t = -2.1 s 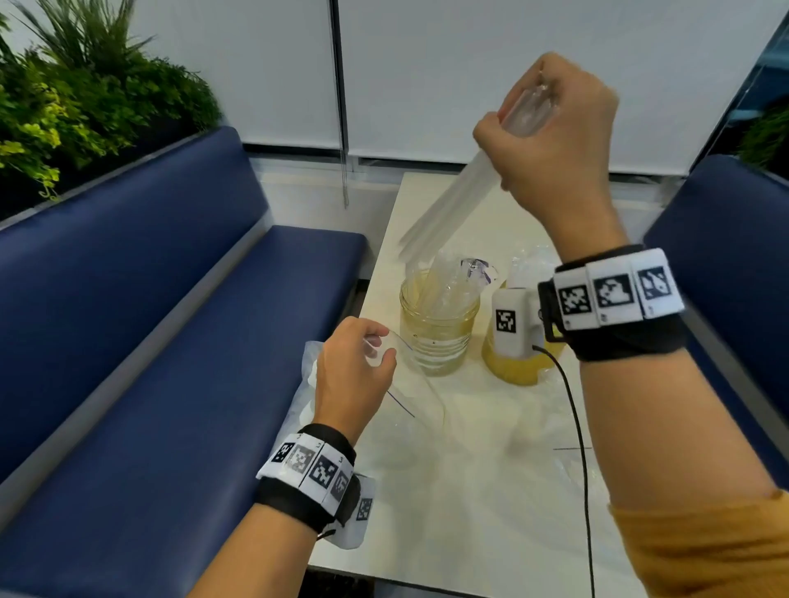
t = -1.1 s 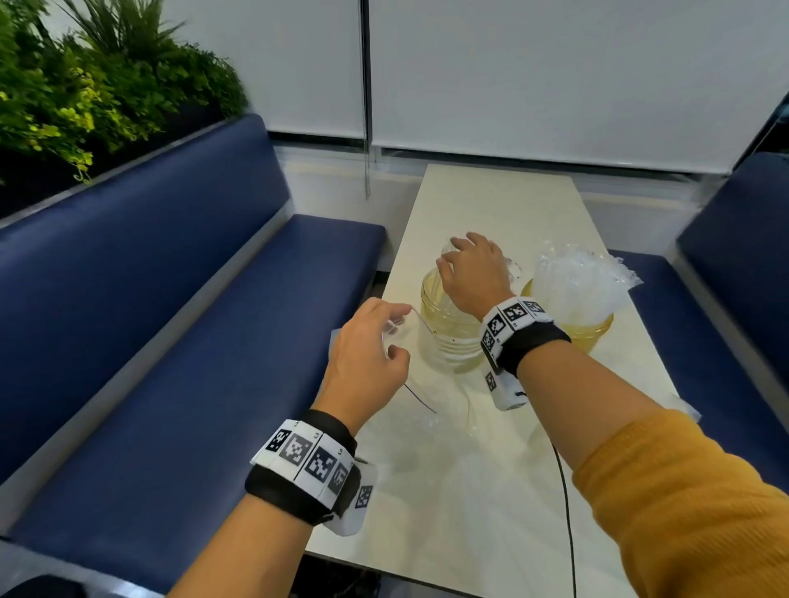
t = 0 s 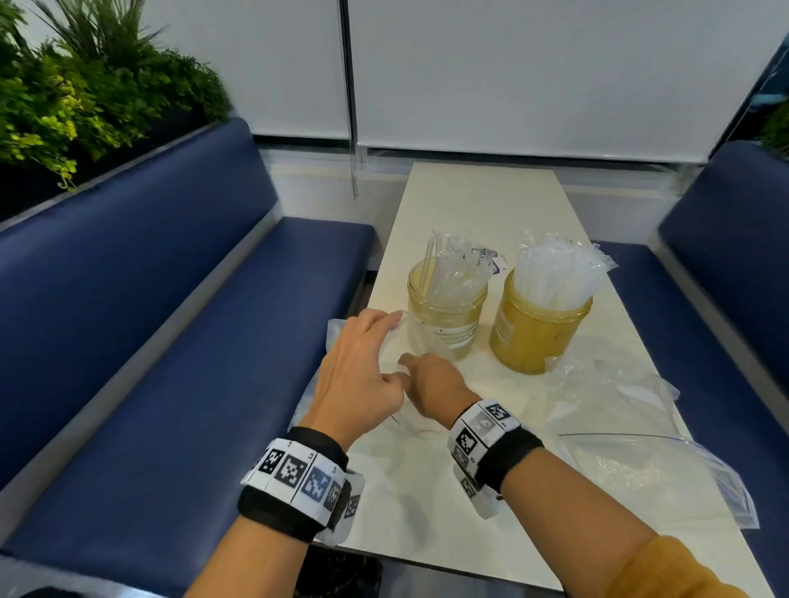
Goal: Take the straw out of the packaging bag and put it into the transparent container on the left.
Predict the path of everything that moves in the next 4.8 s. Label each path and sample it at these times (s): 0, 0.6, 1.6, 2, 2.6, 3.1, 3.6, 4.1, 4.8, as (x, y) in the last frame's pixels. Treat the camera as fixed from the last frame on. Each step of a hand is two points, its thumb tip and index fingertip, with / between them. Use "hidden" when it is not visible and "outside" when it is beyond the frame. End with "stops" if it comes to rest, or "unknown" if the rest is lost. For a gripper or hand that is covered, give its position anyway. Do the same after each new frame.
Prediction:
clear zip bag: (380, 376) (355, 387) (361, 394) (368, 394) (367, 388) (370, 383) (378, 380) (378, 361) (363, 372)
bundle of wrapped straws: hidden (401, 337) (402, 306) (426, 232) (439, 249) (434, 273) hidden hidden hidden
left hand: (391, 375)/(404, 317) (439, 366)/(406, 312) (418, 329)/(408, 318) (400, 331)/(379, 325) (383, 329)/(372, 314) (383, 324)/(376, 310) (388, 335)/(394, 305) (392, 358)/(420, 298) (421, 379)/(421, 314)
right hand: (399, 371)/(409, 365) (407, 315)/(412, 308) (378, 283)/(391, 275) (444, 138)/(459, 138) (427, 199)/(434, 189) (427, 239)/(433, 219) (424, 253)/(431, 247) (401, 379)/(407, 368) (403, 364)/(413, 355)

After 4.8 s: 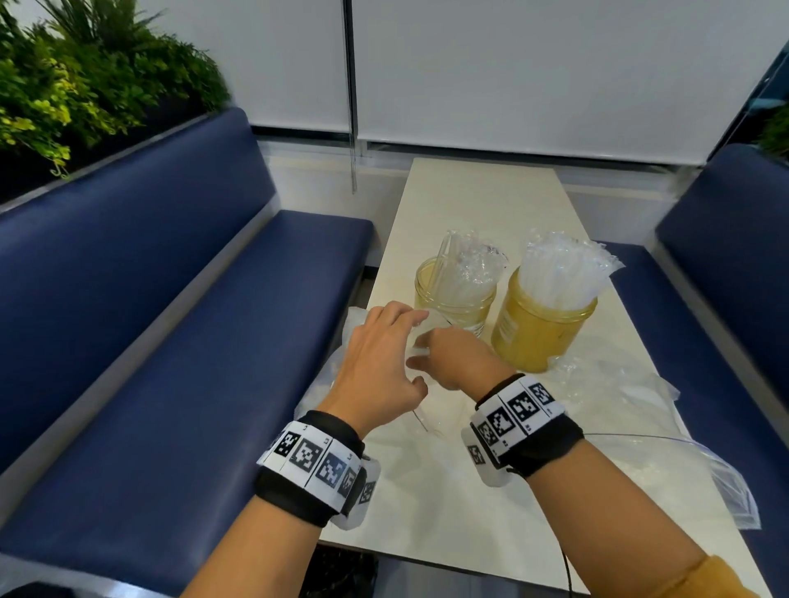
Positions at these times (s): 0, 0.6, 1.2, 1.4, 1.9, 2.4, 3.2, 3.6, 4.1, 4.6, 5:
clear zip bag: (370, 370) (363, 387) (372, 388) (366, 389) (371, 380) (373, 378) (414, 355) (408, 362) (399, 361) (350, 367) (349, 386)
bundle of wrapped straws: hidden (421, 322) (408, 302) (425, 274) (471, 214) (446, 275) hidden hidden hidden hidden hidden
left hand: (429, 378)/(429, 312) (422, 334)/(409, 329) (426, 321)/(413, 318) (420, 330)/(398, 321) (410, 330)/(395, 308) (400, 325)/(389, 305) (388, 341)/(409, 286) (388, 361)/(425, 304) (379, 375)/(409, 317) (452, 404)/(430, 329) (426, 337)/(411, 335)
right hand: (409, 362)/(418, 353) (406, 261)/(426, 280) (389, 274)/(401, 280) (432, 205)/(443, 218) (489, 143)/(498, 147) (440, 232)/(458, 227) (428, 281)/(439, 309) (398, 403)/(414, 381) (410, 412)/(413, 385) (437, 370)/(427, 344) (380, 259)/(392, 274)

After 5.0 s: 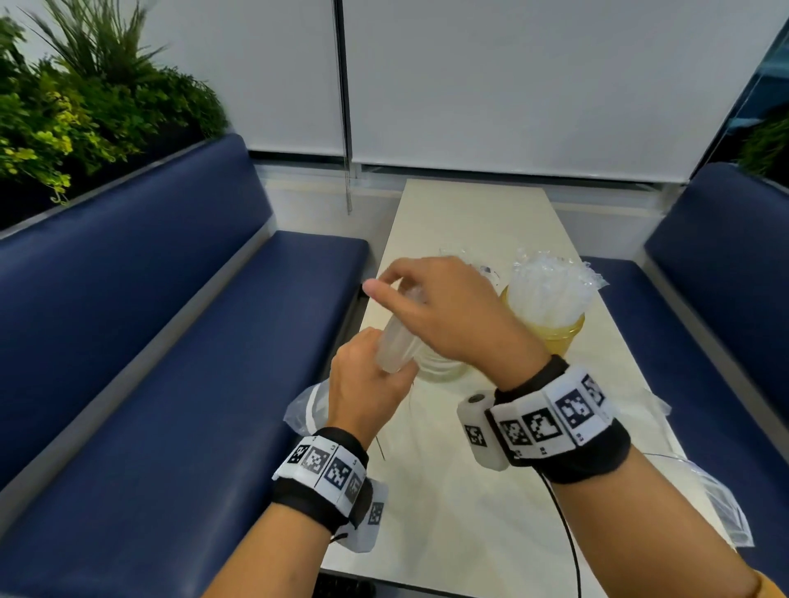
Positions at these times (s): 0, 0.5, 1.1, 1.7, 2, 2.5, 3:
clear zip bag: (339, 407) (339, 414) (346, 414) (353, 395) (354, 391) (365, 383) (378, 380)
bundle of wrapped straws: (398, 339) (378, 328) (380, 307) (440, 235) (439, 272) (440, 289) (439, 308)
left hand: (415, 357)/(400, 355) (396, 356)/(395, 352) (403, 365)/(368, 349) (369, 362)/(349, 329) (368, 355)/(350, 323) (384, 352)/(369, 322) (363, 361)/(372, 313)
right hand: (365, 284)/(379, 297) (341, 320)/(372, 298) (374, 249)/(386, 247) (443, 174)/(458, 165) (432, 220)/(441, 206) (427, 244)/(442, 229) (430, 260)/(439, 264)

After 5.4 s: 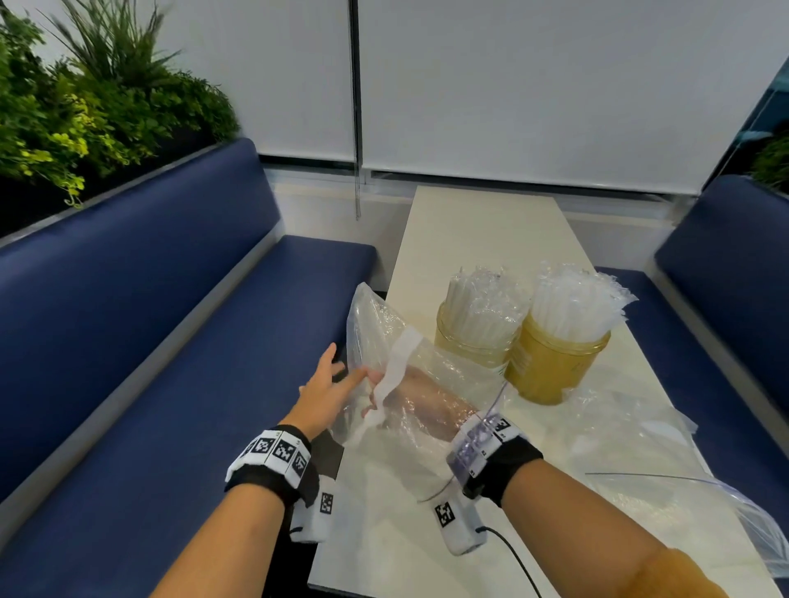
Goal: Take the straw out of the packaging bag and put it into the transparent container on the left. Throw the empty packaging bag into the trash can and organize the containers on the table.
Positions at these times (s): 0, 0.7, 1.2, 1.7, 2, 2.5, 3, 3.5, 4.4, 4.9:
clear zip bag: (413, 388) (402, 387) (461, 434) (467, 484) stops
bundle of wrapped straws: hidden (488, 388) (579, 341) (446, 265) (428, 234) (446, 248) (471, 284) hidden hidden hidden
left hand: (371, 365)/(340, 346) (338, 366)/(332, 382) (399, 421)/(383, 427) (491, 264)/(475, 265) (452, 204)/(449, 215) (469, 223)/(467, 228) (481, 276)/(466, 283) (454, 272)/(452, 242) (492, 306)/(493, 281) (413, 428)/(376, 441)

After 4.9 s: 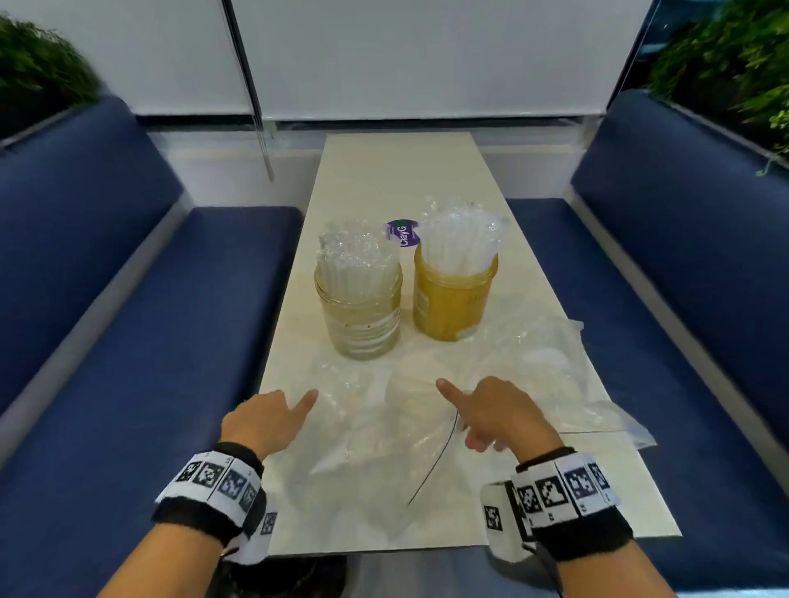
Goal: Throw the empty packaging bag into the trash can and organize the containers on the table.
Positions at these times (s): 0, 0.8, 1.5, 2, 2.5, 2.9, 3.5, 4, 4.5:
clear zip bag: (370, 438) (558, 374) (547, 403) (602, 404) (530, 411) (493, 376) (427, 384) (415, 391) (413, 430)
clear zip bag: (549, 382) (549, 382) (549, 382) (624, 375) (544, 394) (502, 364) (435, 374) (429, 389) (423, 428)
left hand: (311, 389)/(280, 409) (464, 297)/(459, 310) (520, 337)/(498, 354) (525, 322)/(519, 333) (454, 369)/(456, 365) (400, 337)/(407, 317) (349, 371)/(353, 359) (356, 368)/(368, 354) (424, 443)/(421, 359)
right hand: (441, 378)/(465, 428) (658, 371)/(648, 395) (614, 385)/(597, 392) unknown

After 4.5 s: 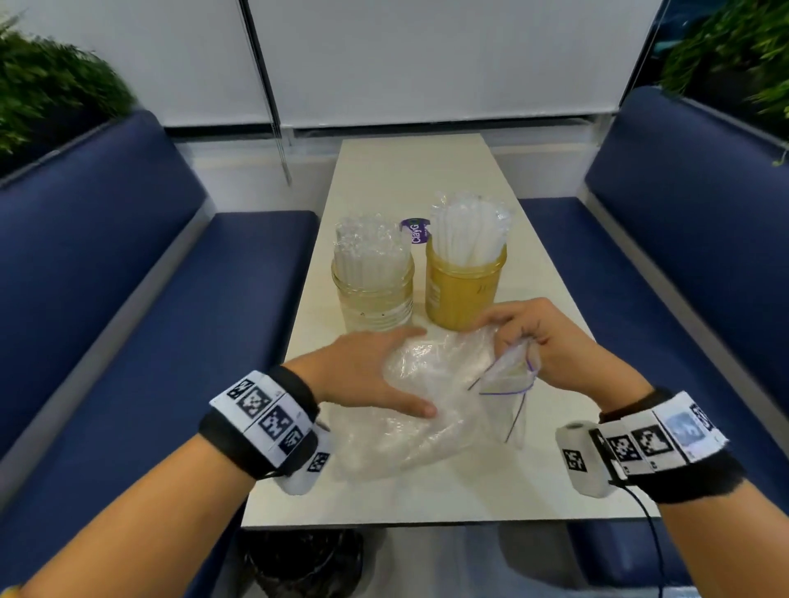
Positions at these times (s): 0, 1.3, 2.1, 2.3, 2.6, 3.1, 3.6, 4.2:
clear plastic jar: (374, 296) (374, 296) (374, 296) (374, 296) (374, 296) (374, 296) (383, 299) (397, 261)
yellow jar of straws: (464, 285) (464, 285) (464, 285) (464, 285) (464, 285) (464, 285) (459, 287) (458, 260)
clear zip bag: (425, 401) hidden hidden hidden (254, 527) hidden hidden hidden
clear zip bag: (434, 397) hidden hidden hidden (258, 528) hidden hidden hidden

